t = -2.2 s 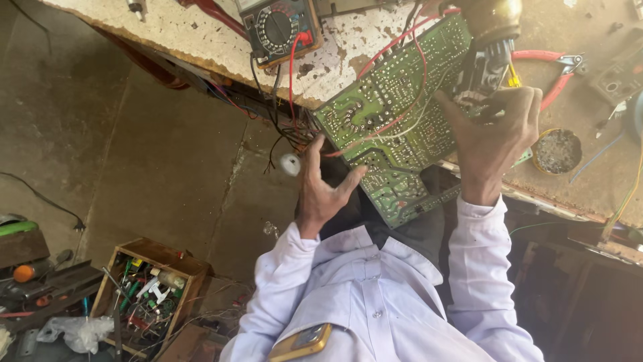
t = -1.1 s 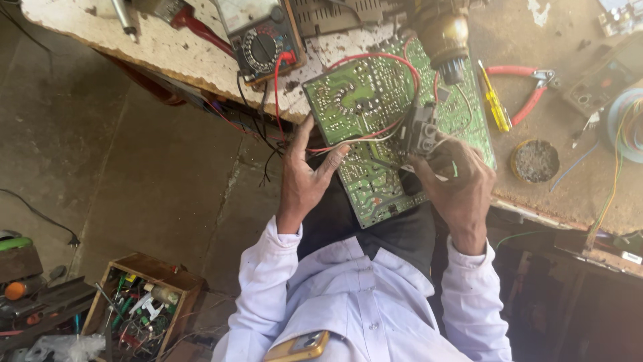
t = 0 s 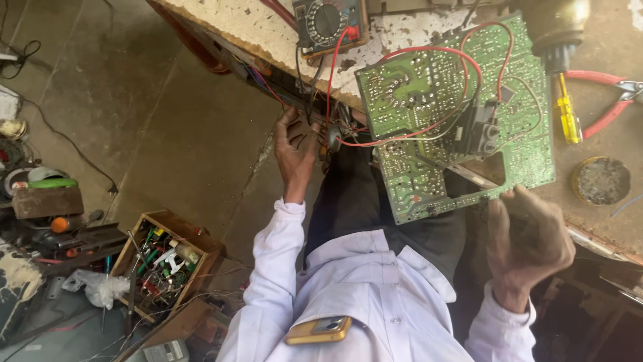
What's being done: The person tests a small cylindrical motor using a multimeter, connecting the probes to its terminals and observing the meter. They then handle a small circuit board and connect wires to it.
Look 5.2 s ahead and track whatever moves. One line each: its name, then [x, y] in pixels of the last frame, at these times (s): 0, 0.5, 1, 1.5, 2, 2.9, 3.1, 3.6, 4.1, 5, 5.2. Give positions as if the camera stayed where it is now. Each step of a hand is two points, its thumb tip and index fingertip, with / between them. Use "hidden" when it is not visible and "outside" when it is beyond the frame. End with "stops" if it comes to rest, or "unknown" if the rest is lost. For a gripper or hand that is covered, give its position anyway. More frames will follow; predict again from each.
red multimeter probe: hidden hidden hidden hidden hidden [389, 293] [366, 285] [465, 311] [478, 291] [506, 209] [507, 206]
black multimeter probe: hidden hidden hidden hidden hidden [456, 274] [450, 276] [437, 280] [358, 271] [392, 192] [395, 190]
left hand: [317, 118]/[292, 98] [334, 103]/[309, 89] [335, 103]/[306, 93] [329, 98]/[303, 88] [315, 185]/[316, 182] [347, 305]/[354, 296] [328, 301]/[343, 287] [373, 295]/[380, 231] [373, 281]/[375, 272] [436, 178]/[436, 166] [441, 176]/[438, 165]
right hand: [492, 195]/[516, 187] [467, 238]/[479, 234] [454, 236]/[464, 234] [457, 240]/[466, 239] [376, 269]/[382, 256] [365, 280]/[389, 259] [357, 268]/[360, 256] [423, 285]/[428, 273] [440, 254]/[444, 243] [468, 172]/[485, 175] [469, 168]/[485, 170]

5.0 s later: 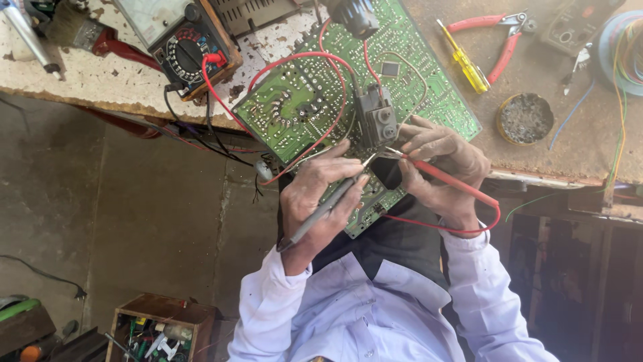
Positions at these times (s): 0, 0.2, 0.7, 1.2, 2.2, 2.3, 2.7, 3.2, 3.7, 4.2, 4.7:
black multimeter probe: [323, 209] [328, 205] [331, 201] [338, 194] [331, 198] [332, 198] [328, 200] [326, 203] [329, 200] [320, 202] [326, 217]
left hand: [364, 177]/[356, 166] [371, 172]/[361, 162] [371, 169]/[362, 161] [371, 169]/[366, 155] [370, 171]/[360, 161] [370, 172]/[359, 160] [370, 171]/[359, 159] [367, 171]/[357, 163] [368, 169]/[357, 163] [362, 172]/[352, 166] [355, 190]/[354, 172]

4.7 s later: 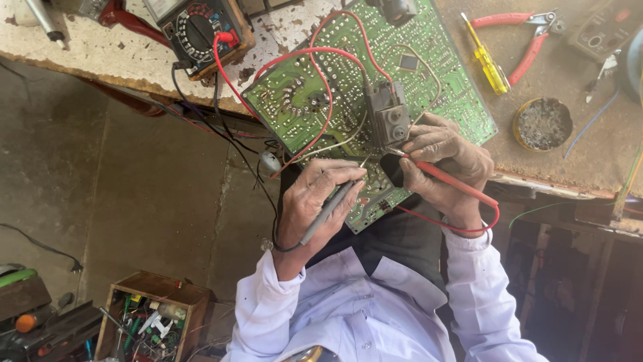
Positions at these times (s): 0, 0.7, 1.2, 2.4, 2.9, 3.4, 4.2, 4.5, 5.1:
red multimeter probe: [452, 182] [451, 181] [453, 180] [464, 183] [468, 183] [456, 189] stops
black multimeter probe: [328, 211] [344, 210] [343, 210] [351, 213] stops
left hand: [360, 185]/[360, 167] [369, 178]/[371, 167] [370, 178]/[371, 165] [387, 179]/[382, 170] [388, 177]/[385, 168] [387, 176]/[383, 168] [388, 176]/[382, 169] [388, 177]/[384, 168] [380, 178]/[382, 173]
right hand: [399, 156]/[418, 157] [398, 158]/[416, 156] [400, 154]/[417, 155] [412, 155]/[426, 158] [415, 153]/[430, 157] [404, 153]/[425, 160] stops

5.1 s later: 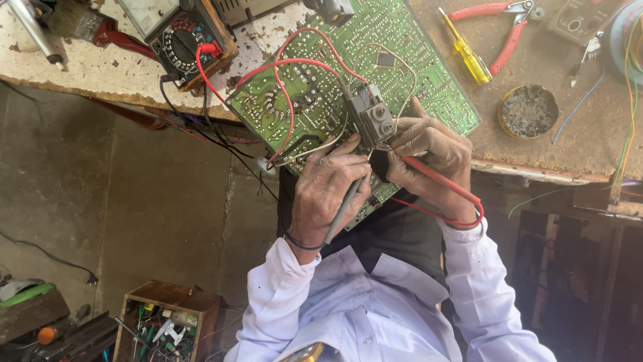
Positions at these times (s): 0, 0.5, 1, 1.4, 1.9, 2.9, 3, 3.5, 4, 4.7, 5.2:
black multimeter probe: [343, 209] [346, 211] [344, 209] [348, 208] [347, 206] [347, 205] [350, 203] [133, 83] [159, 134] [338, 211] [351, 201]
left hand: [366, 173]/[365, 168] [366, 174]/[366, 168] [366, 171]/[366, 167] [368, 172]/[368, 165] [365, 173]/[366, 164] [365, 172]/[366, 165] [368, 173]/[366, 165] [138, 21]/[124, 14] [178, 93]/[170, 75] [367, 177]/[361, 169] [369, 174]/[365, 165]
right hand: [386, 149]/[409, 155] [382, 149]/[409, 155] [386, 146]/[407, 151] [391, 151]/[407, 153] [388, 149]/[405, 152] [384, 150]/[402, 153] [385, 146]/[402, 150] [392, 144]/[402, 140] [391, 145]/[404, 139] [380, 154]/[402, 152] [392, 146]/[406, 141]

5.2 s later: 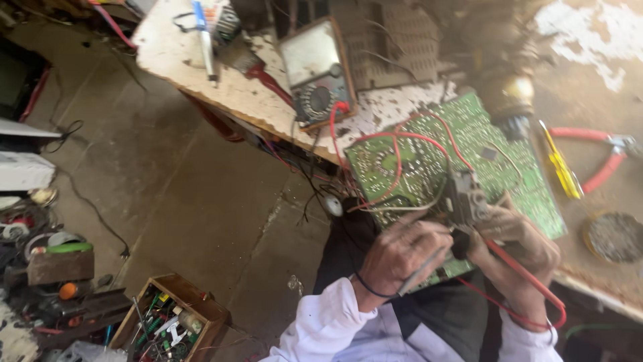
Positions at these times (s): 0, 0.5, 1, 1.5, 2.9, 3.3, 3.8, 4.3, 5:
red multimeter probe: [522, 271] [521, 268] [503, 274] [500, 273] [528, 275] [529, 271] [525, 269] [531, 269] [525, 335]
black multimeter probe: [422, 269] [420, 268] [395, 265] [391, 249] [406, 272] [408, 272] [409, 271] [409, 271] [404, 278]
left hand: [445, 251]/[445, 242] [444, 251]/[445, 241] [424, 245]/[425, 239] [413, 241]/[411, 234] [435, 245]/[436, 241] [434, 247]/[437, 242] [434, 248]/[435, 243] [436, 247]/[435, 243] [437, 256]/[436, 248]
right hand: [471, 231]/[487, 232] [472, 227]/[487, 234] [461, 248]/[478, 250] [457, 243]/[475, 248] [473, 238]/[488, 248] [475, 236]/[489, 245] [470, 235]/[485, 241] [478, 232]/[488, 233] [512, 283]/[496, 273]

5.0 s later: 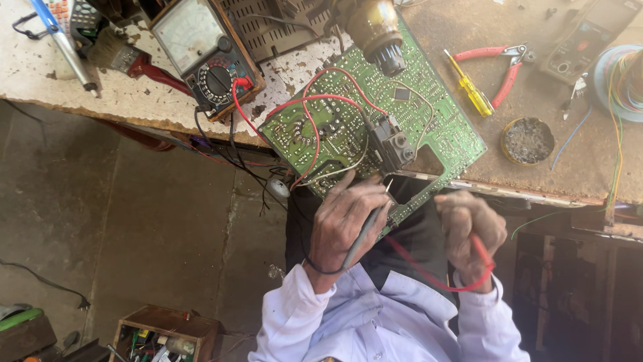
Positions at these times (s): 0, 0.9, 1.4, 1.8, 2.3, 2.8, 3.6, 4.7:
green circuit board: [372, 133] [372, 133] [372, 133] [372, 133] [372, 133] [368, 172] [344, 206] [341, 88]
black flyback transformer with red wires: [391, 144] [391, 144] [388, 145] [402, 156] [347, 255] [282, 199] [289, 293] [372, 121]
red multimeter probe: [480, 249] [354, 281] [336, 256] [333, 252] hidden hidden hidden hidden
black multimeter probe: [362, 236] [338, 276] [333, 276] [330, 272] hidden hidden hidden hidden
left hand: [387, 205]/[383, 198] [352, 290]/[349, 264] [320, 237]/[338, 250] [317, 233]/[336, 243] [335, 232]/[342, 236] [323, 211]/[337, 200] [310, 268]/[296, 229] [273, 140]/[272, 130]
right hand: [459, 208]/[445, 203] [351, 293]/[356, 273] [378, 167]/[416, 130] [420, 158]/[421, 141] [385, 259]/[343, 226] [303, 203]/[286, 174] [333, 285]/[282, 243] [405, 120]/[384, 88]

